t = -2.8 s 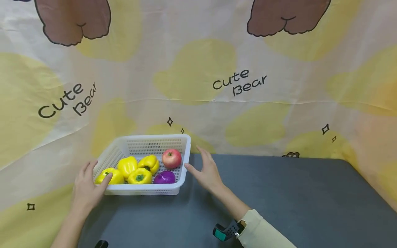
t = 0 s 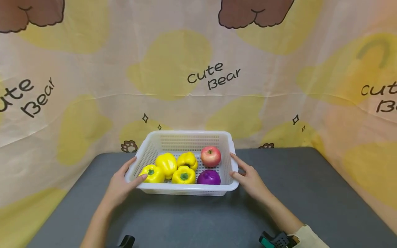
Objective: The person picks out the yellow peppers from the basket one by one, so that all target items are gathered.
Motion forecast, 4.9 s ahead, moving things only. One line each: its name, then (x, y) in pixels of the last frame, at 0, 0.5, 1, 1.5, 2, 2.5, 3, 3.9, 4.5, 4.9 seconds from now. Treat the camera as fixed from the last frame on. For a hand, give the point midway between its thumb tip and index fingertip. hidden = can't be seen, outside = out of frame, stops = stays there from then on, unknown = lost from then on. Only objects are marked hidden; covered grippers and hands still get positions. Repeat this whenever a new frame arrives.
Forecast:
white plastic basket: (185, 163) (202, 161) (221, 159) (234, 158) stops
yellow bell pepper: (184, 176) (200, 174) (219, 172) (233, 171) (235, 171) stops
yellow bell pepper: (152, 175) (168, 173) (188, 170) (202, 171) stops
left hand: (138, 166) (158, 163) (176, 160) (189, 156) (190, 157) (191, 157) (189, 151) (187, 150) (185, 161) (185, 161)
right hand: (228, 163) (245, 161) (263, 159) (279, 157) (280, 156) (280, 155) (281, 156) (281, 147) (258, 141) (242, 149)

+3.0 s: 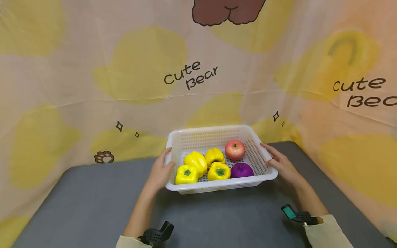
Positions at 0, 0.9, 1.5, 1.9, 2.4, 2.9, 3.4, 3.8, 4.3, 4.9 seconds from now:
left hand: (170, 155) (168, 154) (166, 166) stops
right hand: (262, 154) (261, 145) (238, 143) (223, 150) (218, 159) (212, 163) (211, 169) stops

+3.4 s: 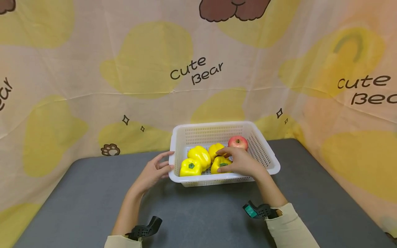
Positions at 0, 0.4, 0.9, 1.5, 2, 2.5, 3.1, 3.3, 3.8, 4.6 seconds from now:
yellow bell pepper: (221, 166) (222, 165) (220, 164) (221, 164) (222, 160) (230, 151) (249, 136) (255, 131) (271, 131) (285, 130)
right hand: (214, 163) (216, 161) (213, 162) (214, 161) (217, 156) (224, 147) (247, 131) (253, 127) (271, 125) (285, 125)

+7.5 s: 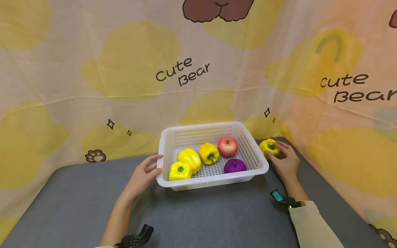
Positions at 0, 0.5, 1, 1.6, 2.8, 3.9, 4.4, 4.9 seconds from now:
yellow bell pepper: (269, 147) (267, 145) (264, 141) stops
right hand: (269, 148) (266, 146) (263, 141) (263, 138) (266, 123) (222, 117) (199, 130) (185, 141)

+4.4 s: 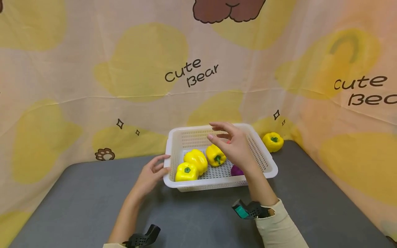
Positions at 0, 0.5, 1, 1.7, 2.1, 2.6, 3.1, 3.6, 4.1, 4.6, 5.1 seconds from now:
yellow bell pepper: (187, 173) (187, 173) (187, 173) (187, 173) (185, 172) (187, 170) (188, 168) (188, 164) (192, 157) (204, 149) (245, 143)
right hand: (207, 131) (193, 141) (180, 153) (178, 161) (178, 166) (180, 166) (182, 165) (182, 161) (187, 153) (202, 145) (244, 139)

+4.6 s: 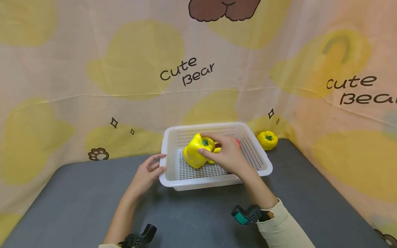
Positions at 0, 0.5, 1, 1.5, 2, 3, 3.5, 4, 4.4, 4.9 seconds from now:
yellow bell pepper: (200, 148) (241, 142) (265, 135) (281, 129) (288, 128) (293, 135) (292, 141) (289, 146) stops
right hand: (198, 144) (240, 138) (267, 129) (282, 122) (289, 121) (294, 128) (291, 134) (288, 139) stops

